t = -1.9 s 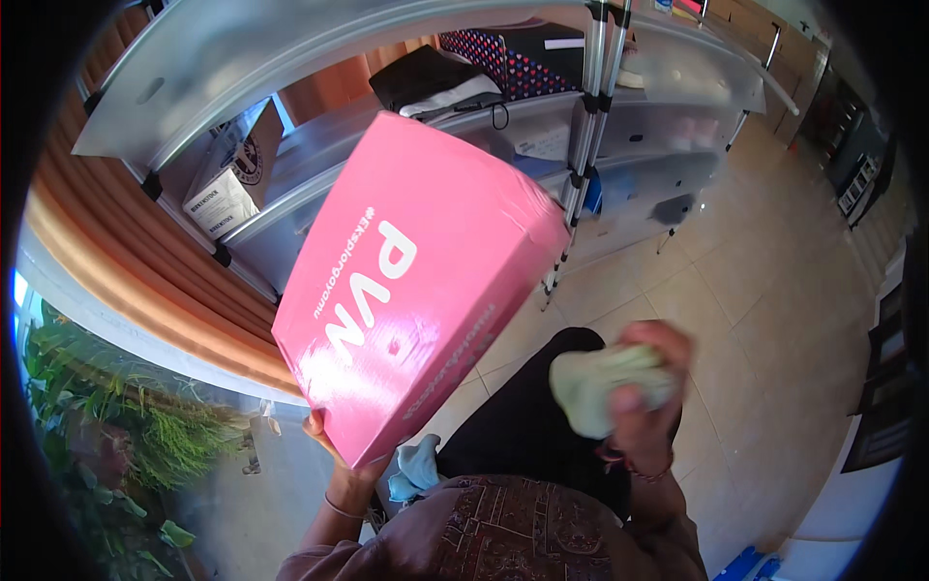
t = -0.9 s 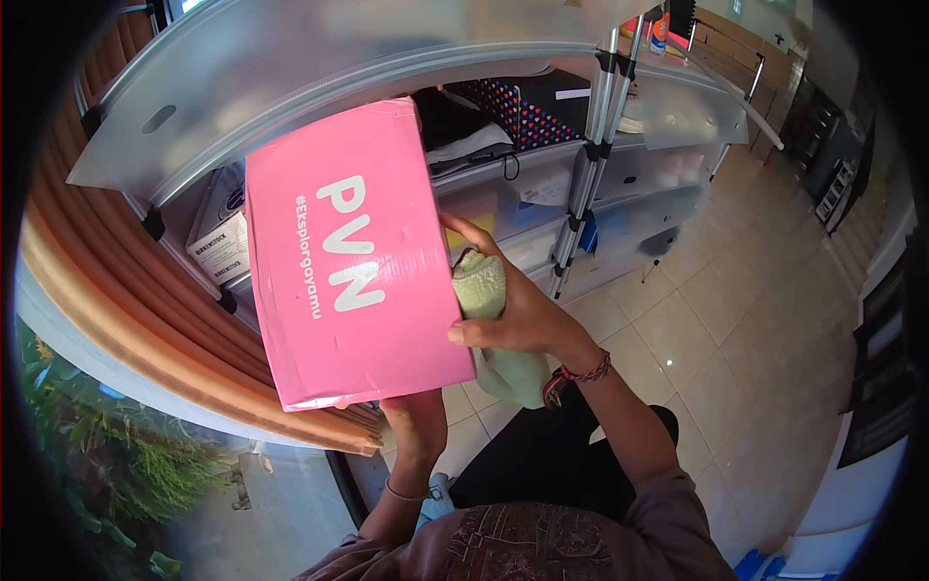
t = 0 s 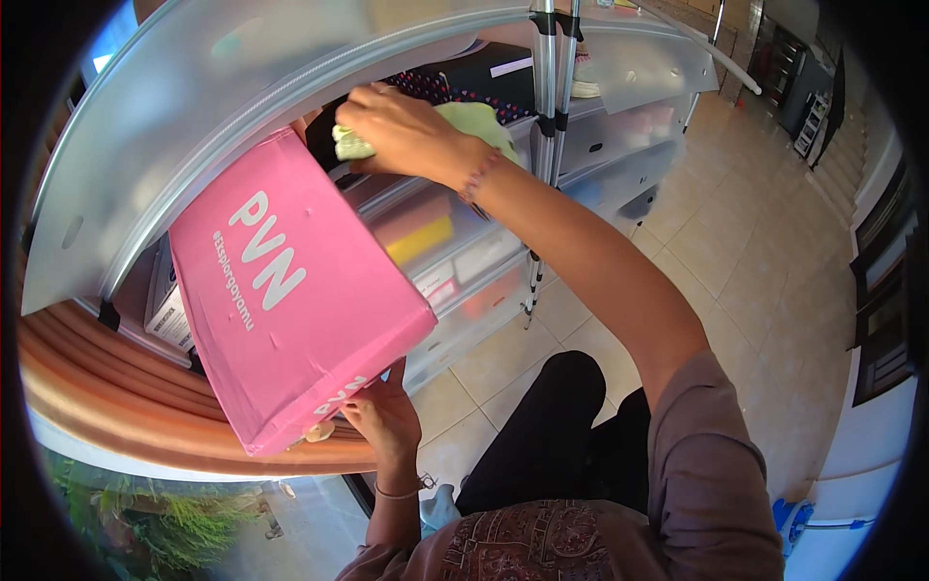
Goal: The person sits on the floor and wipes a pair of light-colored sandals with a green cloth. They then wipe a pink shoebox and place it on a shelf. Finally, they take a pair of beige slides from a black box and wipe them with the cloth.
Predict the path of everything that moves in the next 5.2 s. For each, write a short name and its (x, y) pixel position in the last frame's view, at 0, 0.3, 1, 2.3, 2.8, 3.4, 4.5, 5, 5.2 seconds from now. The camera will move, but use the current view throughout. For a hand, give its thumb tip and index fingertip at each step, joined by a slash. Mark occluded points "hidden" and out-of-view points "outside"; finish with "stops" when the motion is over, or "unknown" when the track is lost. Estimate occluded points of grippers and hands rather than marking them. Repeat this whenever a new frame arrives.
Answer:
pink PVN shoebox: (295, 288) (294, 285) (275, 265) (259, 217) stops
green cloth: (457, 128) (449, 139) (496, 162) (489, 249) (536, 138) (510, 90) (693, 516) (669, 517) (659, 520)
black shoebox with heart print: (472, 83) (472, 83) (472, 83) (472, 83) (460, 95) (465, 95) (615, 406) (617, 418) (617, 418)
black and white bag: (334, 145) (347, 128) (372, 138) (390, 147) (379, 137) (380, 136) (385, 152) stops
left hand: (345, 398)/(336, 348) (350, 398)/(338, 350) (301, 340)/(312, 301) (381, 231)/(361, 219) (399, 191)/(400, 157) (391, 196)/(400, 163) (568, 358)/(611, 367) (560, 363)/(590, 366) (560, 341)/(597, 351)
right hand: (363, 156)/(359, 125) (373, 161)/(349, 147) (415, 180)/(391, 160) (466, 238)/(478, 208) (492, 114)/(490, 58) (483, 101)/(476, 50) (675, 504)/(696, 472) (675, 474)/(665, 467) (649, 493)/(649, 478)

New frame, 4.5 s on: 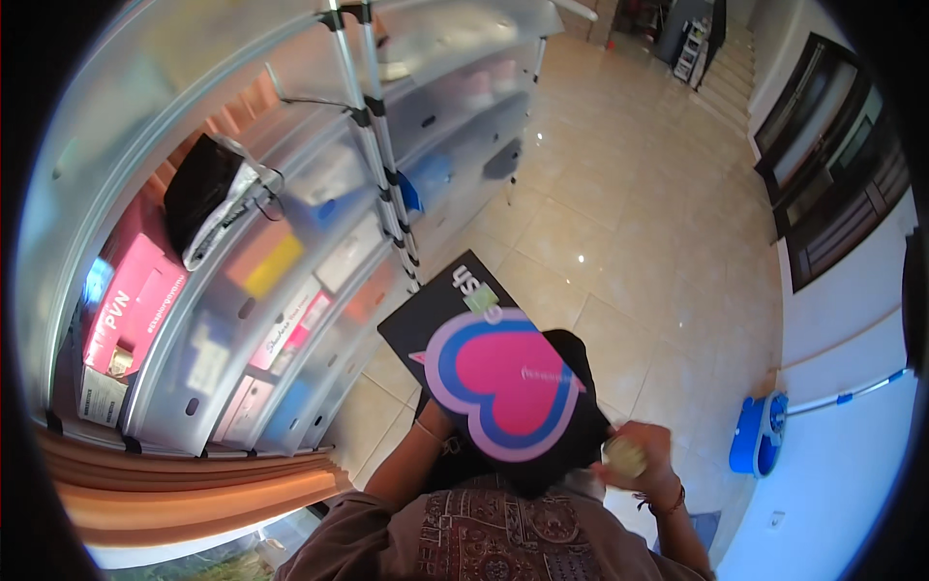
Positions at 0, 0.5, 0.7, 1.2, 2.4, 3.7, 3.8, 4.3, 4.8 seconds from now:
green cloth: (624, 459) (609, 462) (595, 469) (584, 465) (603, 454) (612, 404) (589, 428) (562, 397) (569, 424)
black shoebox with heart print: (493, 370) (510, 380) (506, 380) (497, 398) (507, 405) (455, 385) (465, 387) (471, 384) (533, 394)
beige cork wedge slide: hidden hidden hidden hidden hidden (466, 415) (466, 415) (466, 415) (495, 415)
left hand: (444, 335)/(493, 331) (439, 342)/(477, 334) (430, 320)/(477, 318) (479, 335)/(491, 331) (390, 413)/(391, 364) (346, 395)/(359, 377) (352, 388)/(366, 371) (369, 383)/(384, 374) (484, 444)/(469, 379)
right hand: (600, 452)/(610, 414) (595, 419)/(587, 413) (570, 447)/(568, 430) (574, 415)/(594, 374) (607, 396)/(600, 388) (600, 363)/(598, 315) (560, 408)/(558, 382) (557, 409)/(562, 385) (557, 434)/(560, 400)

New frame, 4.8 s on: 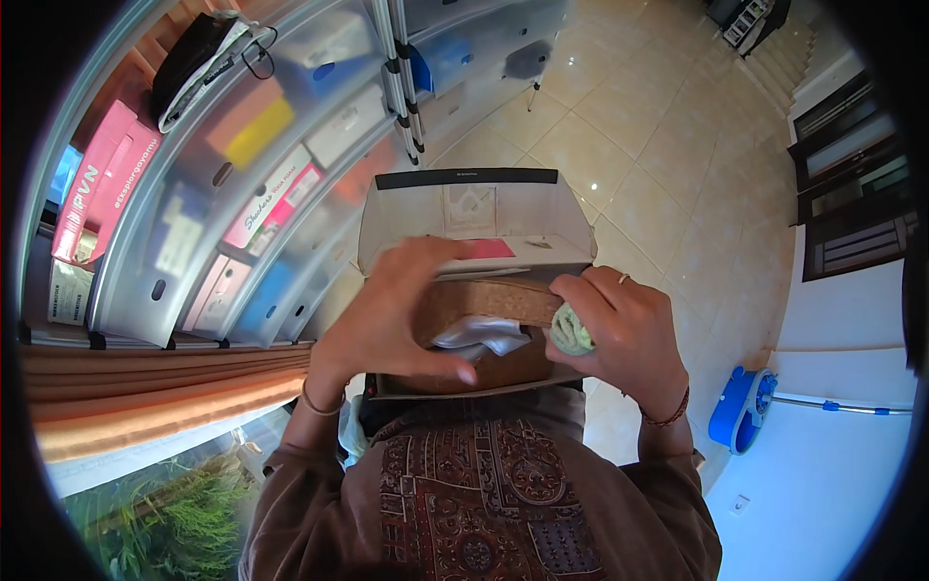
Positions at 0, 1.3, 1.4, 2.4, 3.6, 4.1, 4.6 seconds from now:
green cloth: (572, 330) (614, 342) (620, 344) (687, 282) (569, 287) (570, 293) (591, 246)
beige cork wedge slide: (486, 308) (444, 302) (445, 298) (430, 284) (455, 286) (417, 271) (477, 274)
left hand: (468, 338)/(460, 255) (426, 233)/(503, 238) (423, 233)/(503, 236) (435, 241)/(473, 243) (443, 249)/(488, 243) (413, 227)/(483, 225) (463, 241)/(490, 238)
right hand: (556, 341)/(566, 297) (654, 317)/(656, 268) (660, 343)/(665, 275) (714, 266)/(747, 236) (541, 297)/(565, 249) (564, 301)/(584, 246) (570, 260)/(610, 194)

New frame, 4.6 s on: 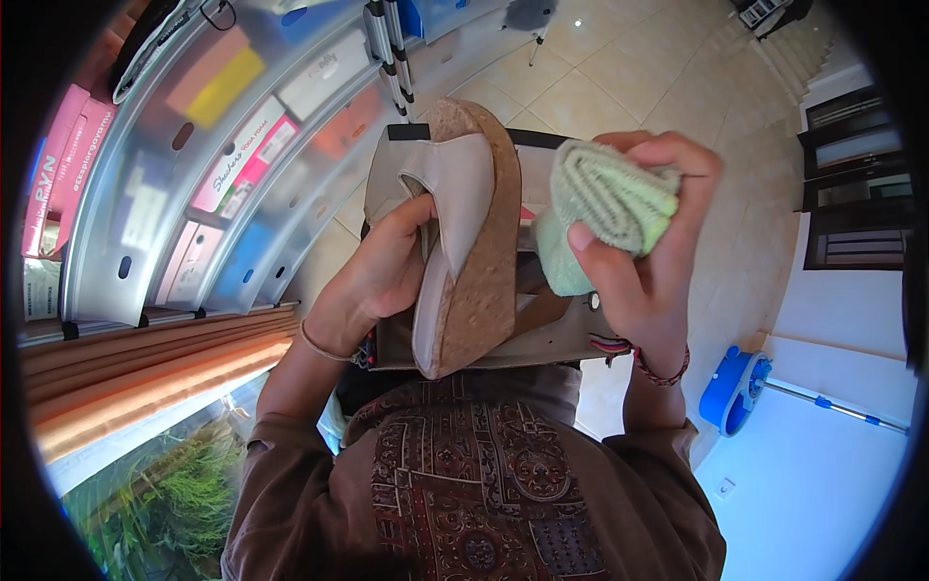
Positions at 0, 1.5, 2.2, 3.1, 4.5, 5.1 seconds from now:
green cloth: (602, 208) (495, 299) (484, 312) (505, 308) (663, 197) (654, 231)
beige cork wedge slide: (462, 232) (458, 216) (462, 214) (448, 210) (499, 292) (499, 302)
left hand: (444, 194)/(478, 192) (414, 208)/(466, 204) (439, 207)/(475, 201) (411, 186)/(483, 198) (438, 339)/(490, 248) (426, 357)/(487, 261)
right hand: (575, 225)/(631, 144) (446, 311)/(482, 277) (432, 324)/(466, 293) (450, 347)/(476, 306) (629, 160)/(635, 159) (618, 135)/(602, 183)

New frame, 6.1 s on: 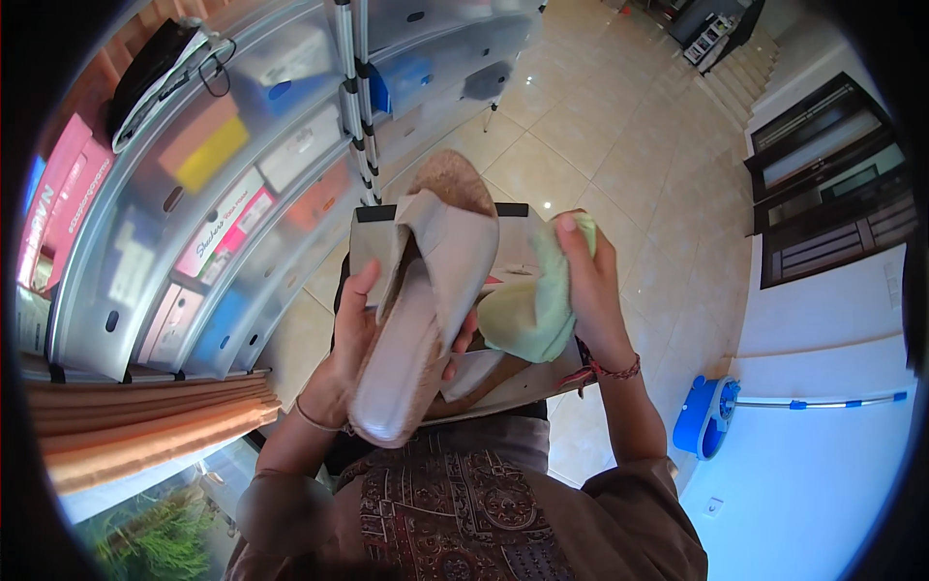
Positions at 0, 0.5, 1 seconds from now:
green cloth: (541, 298) (548, 275) (478, 220)
beige cork wedge slide: (428, 298) (450, 288) (447, 284)
left hand: (368, 256)/(469, 283) (422, 274)/(449, 257) (385, 268)/(423, 243)
right hand: (570, 213)/(552, 233) (530, 265)/(539, 231) (449, 263)/(464, 224)

